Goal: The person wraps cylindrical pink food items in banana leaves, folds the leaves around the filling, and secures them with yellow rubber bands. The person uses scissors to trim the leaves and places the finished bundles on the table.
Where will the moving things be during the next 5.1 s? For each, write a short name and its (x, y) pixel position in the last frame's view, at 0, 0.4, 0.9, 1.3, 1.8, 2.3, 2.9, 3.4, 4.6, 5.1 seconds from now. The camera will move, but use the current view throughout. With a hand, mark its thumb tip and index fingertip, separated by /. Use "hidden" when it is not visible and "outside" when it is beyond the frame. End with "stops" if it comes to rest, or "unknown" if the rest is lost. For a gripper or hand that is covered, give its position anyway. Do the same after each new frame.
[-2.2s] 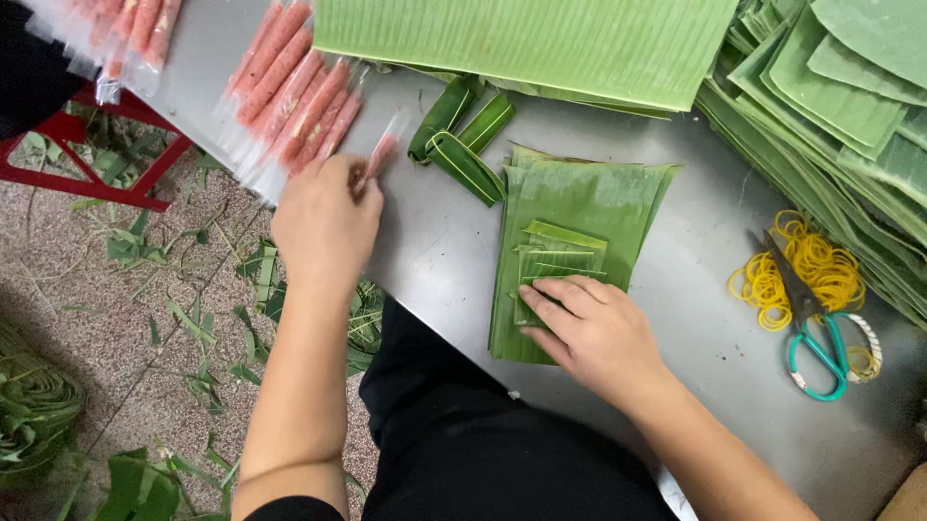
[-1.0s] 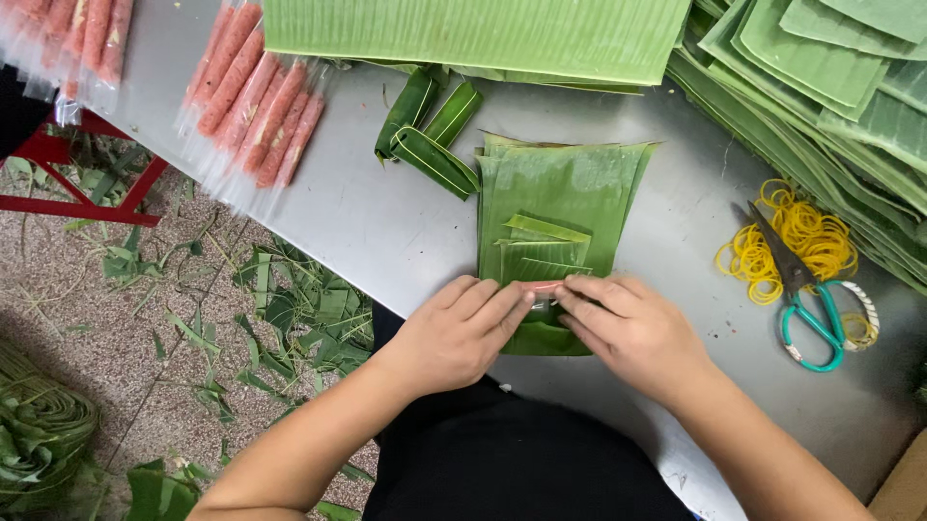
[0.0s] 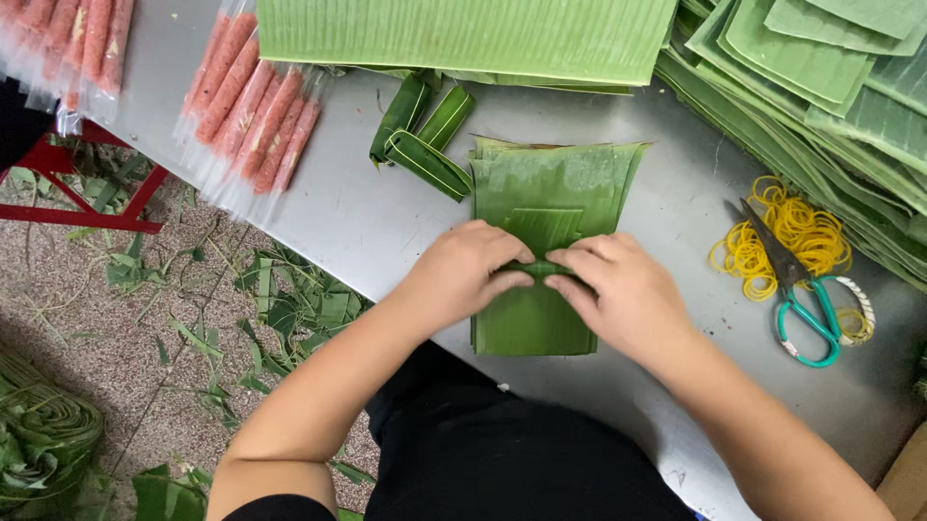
small banana leaf pieces: (542, 246) (535, 236) (531, 280) (543, 259) hidden hidden hidden hidden hidden hidden
banana leaf wrapper: (550, 203) (550, 203) (554, 241) (554, 237) (549, 240) (542, 218) (519, 293) (538, 319) (560, 360) (575, 337)
left hand: (528, 286)/(525, 260) (521, 347)/(529, 326) (513, 347)/(521, 327) (528, 279)/(526, 258) (535, 269)/(533, 245) (526, 239)/(532, 186) (544, 337)/(550, 277) (553, 344)/(553, 244) (546, 363)/(586, 335) (547, 370)/(595, 294)
right hand: (552, 284)/(553, 257) (560, 267)/(552, 233) (549, 361)/(550, 291) (548, 315)/(548, 279) (559, 289)/(553, 258) (556, 241)/(559, 199) (554, 300)/(532, 258) (532, 370)/(554, 282) (532, 386)/(550, 344) (607, 311)/(586, 297)

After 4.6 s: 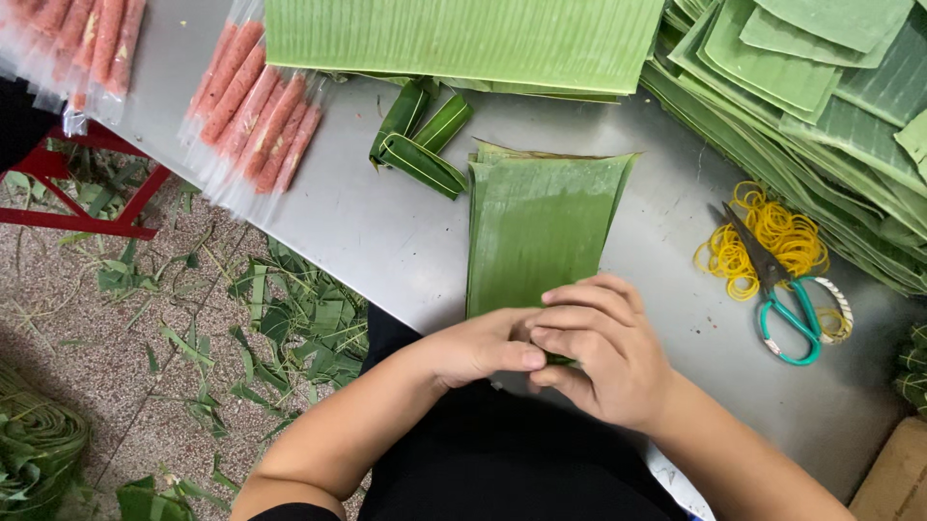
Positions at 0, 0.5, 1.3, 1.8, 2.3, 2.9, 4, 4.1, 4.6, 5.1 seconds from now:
banana leaf wrapper: (552, 352) (570, 330) (551, 320) (563, 319) (560, 338) (449, 236) (437, 340) (394, 292) (356, 115) (369, 100)
yellow rubber band: hidden hidden hidden hidden (579, 285) (509, 292) (446, 348) (401, 295) (380, 230) (360, 169)
banded banana leaf bundle: (423, 165) (423, 165) (423, 165) (423, 165) (423, 165) (423, 165) (423, 165) (423, 165) (450, 133) (435, 150)
large pale banana leaf: (461, 41) (461, 41) (461, 41) (461, 41) (461, 41) (461, 41) (461, 41) (461, 41) (461, 41) (464, 13)
left hand: (539, 352)/(577, 329) (540, 363)/(584, 286) (537, 370)/(534, 264) (548, 373)/(540, 260) (534, 392)/(547, 279) (491, 288)/(465, 201) (428, 406)/(462, 273) (401, 357)/(406, 235) (384, 139)/(352, 80) (452, 165)/(385, 84)
right hand: (525, 375)/(542, 333) (597, 305)/(577, 292) (750, 204)/(754, 208) (712, 237)/(712, 235) (603, 291)/(596, 298) (554, 383)/(559, 380) (490, 291)/(475, 303) (468, 266)/(465, 256) (432, 171)/(478, 96) (485, 49)/(484, 19)

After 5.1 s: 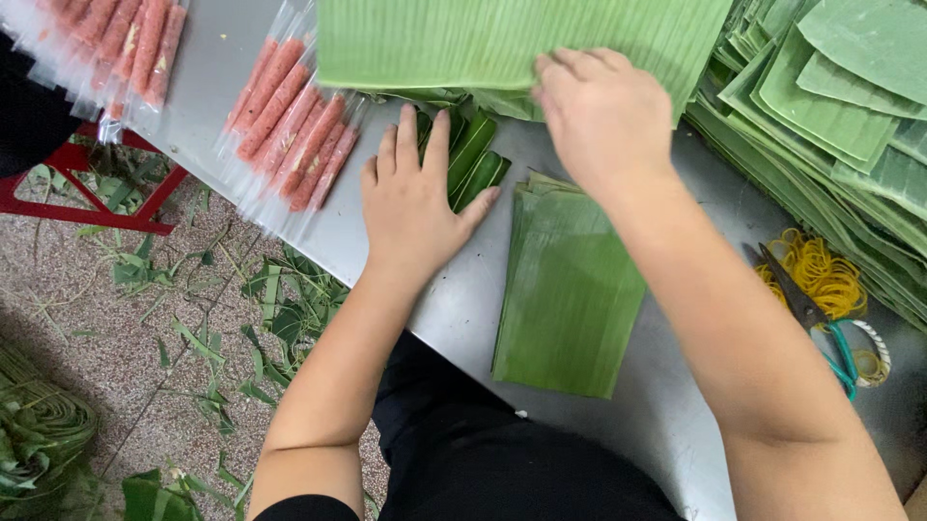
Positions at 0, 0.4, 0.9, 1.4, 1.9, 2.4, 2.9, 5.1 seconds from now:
banana leaf wrapper: (422, 130) (406, 157) stops
yellow rubber band: (408, 198) (395, 151) stops
banded banana leaf bundle: (481, 181) (508, 196) stops
large pale banana leaf: (519, 46) (701, 98) (679, 217) (646, 220) (605, 223) (606, 245) (699, 245) hidden
torn banana leaf strips: hidden hidden hidden hidden hidden hidden (432, 218) (360, 242)
left hand: (493, 195)/(434, 112) (517, 211)/(544, 167) (531, 240)/(545, 224) (480, 219)/(496, 208) (523, 266)/(532, 247) (521, 268)/(531, 246) (425, 207)/(463, 185) (341, 248)/(343, 197)
right hand: (543, 88)/(545, 59) (711, 187)/(741, 121) (604, 290)/(597, 289) (703, 318)/(689, 359) (599, 303)/(585, 300) (564, 336)/(556, 319) (670, 324)/(638, 352) outside

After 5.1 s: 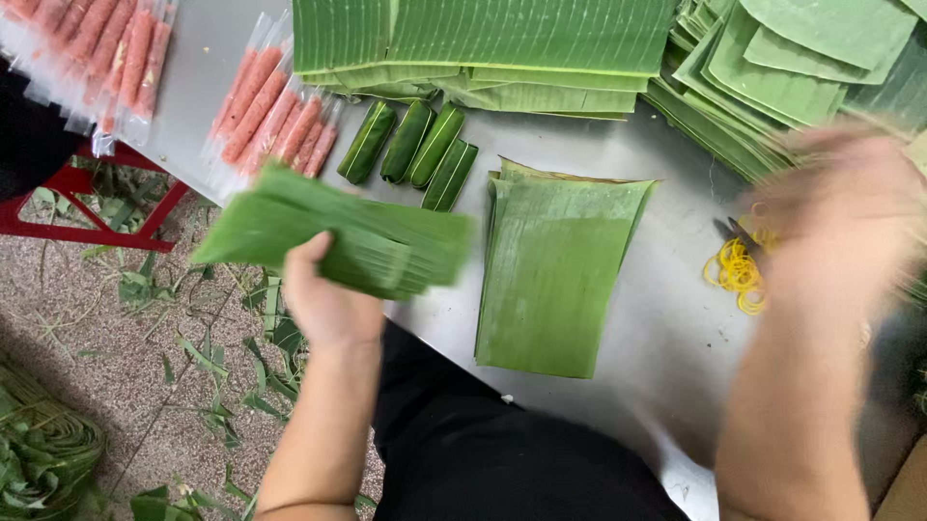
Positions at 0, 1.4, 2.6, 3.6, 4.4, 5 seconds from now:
torn banana leaf strips: (340, 234) (540, 322) (555, 268) (557, 273) (562, 269) (546, 255)
pink food stick in clear plastic: (320, 151) (320, 151) (326, 150) (545, 304) hidden hidden
left hand: (319, 237)/(320, 191) (515, 285)/(544, 291) (308, 147)/(291, 132) (509, 295)/(487, 305) (538, 299)/(547, 276) (531, 359)/(525, 344)
right hand: (897, 147)/(866, 138) (551, 318)/(546, 282) (531, 330)/(507, 301) (575, 319)/(597, 338) (562, 312)/(569, 284) (567, 283)/(562, 256)

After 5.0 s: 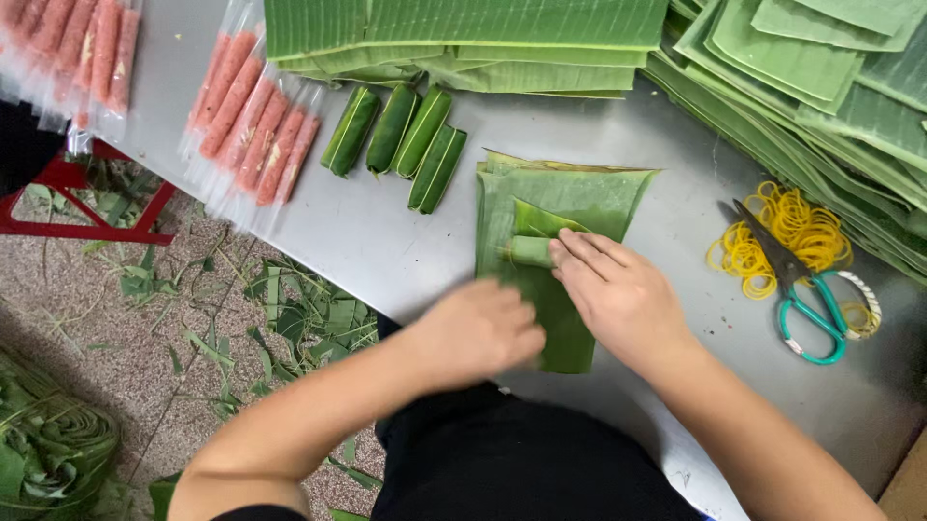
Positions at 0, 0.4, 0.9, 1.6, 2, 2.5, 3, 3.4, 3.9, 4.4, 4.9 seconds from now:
torn banana leaf strips: (539, 243) (528, 294) (548, 280) hidden hidden hidden hidden hidden hidden hidden hidden
banana leaf wrapper: (553, 224) (553, 241) (550, 251) (553, 244) (558, 223) (534, 257) (523, 296) (553, 339) (563, 370) (552, 352) (580, 352)
left hand: (524, 354)/(518, 339) (505, 363)/(514, 343) (529, 304)/(533, 277) (534, 289)/(545, 271) (539, 259)/(547, 195) (555, 297)/(550, 227) (530, 315)/(521, 242) (529, 398)/(533, 252) (546, 380)/(562, 313) (544, 360)/(551, 309) (545, 392)/(590, 302)
right hand: (560, 274)/(555, 246) (554, 347)/(548, 307) (549, 333)/(550, 299) (558, 295)/(553, 257) (566, 256)/(570, 214) (572, 292)/(587, 201) (538, 358)/(525, 303) (564, 389)/(562, 303) (553, 385)/(547, 352) (547, 358)/(553, 323) (600, 316)/(589, 303)

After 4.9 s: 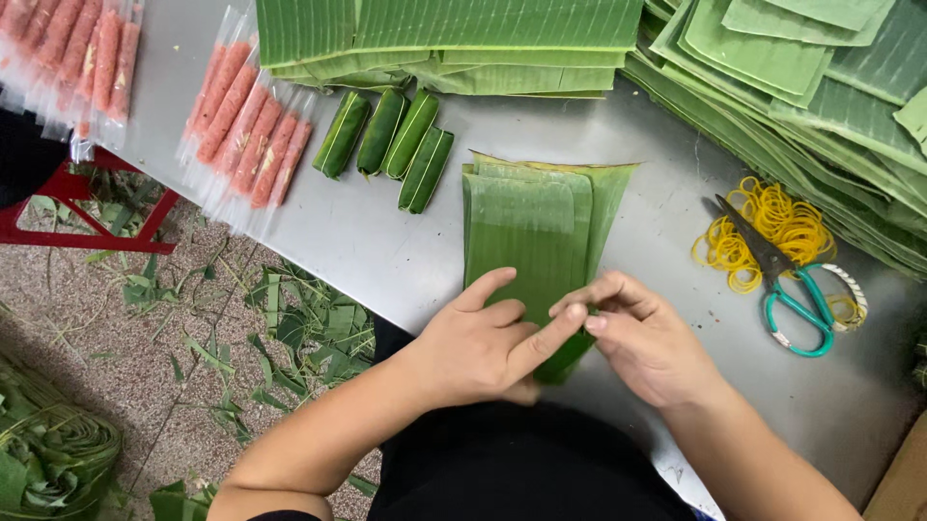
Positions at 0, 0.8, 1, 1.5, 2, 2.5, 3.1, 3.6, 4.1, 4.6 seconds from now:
banana leaf wrapper: (568, 347) (551, 347) (516, 332) (506, 289) (483, 296) (514, 281) (468, 336) (329, 136) (308, 160) (308, 160)
yellow rubber band: hidden (621, 280) (593, 285) (513, 299) (531, 300) (518, 293) (490, 345) (354, 141) (343, 151) hidden
large dark green banana leaf: (449, 26) (449, 26) (449, 26) (449, 26) (449, 26) (449, 26) (449, 26) (444, 24) (616, 21) (538, 173)
left hand: (539, 390)/(579, 300) (545, 417)/(545, 281) (511, 408)/(545, 275) (514, 346)/(510, 232) (529, 340)/(469, 238) (545, 346)/(505, 227) (469, 394)/(502, 260) (338, 207)/(343, 133) (450, 231)/(460, 195) (427, 213)/(440, 190)
right hand: (592, 315)/(581, 302) (645, 303)/(649, 297) (580, 314)/(582, 306) (540, 359)/(550, 358) (651, 316)/(587, 305) (552, 333)/(536, 293) (546, 286)/(527, 281) (508, 44)/outside outside (577, 231)/(558, 224)

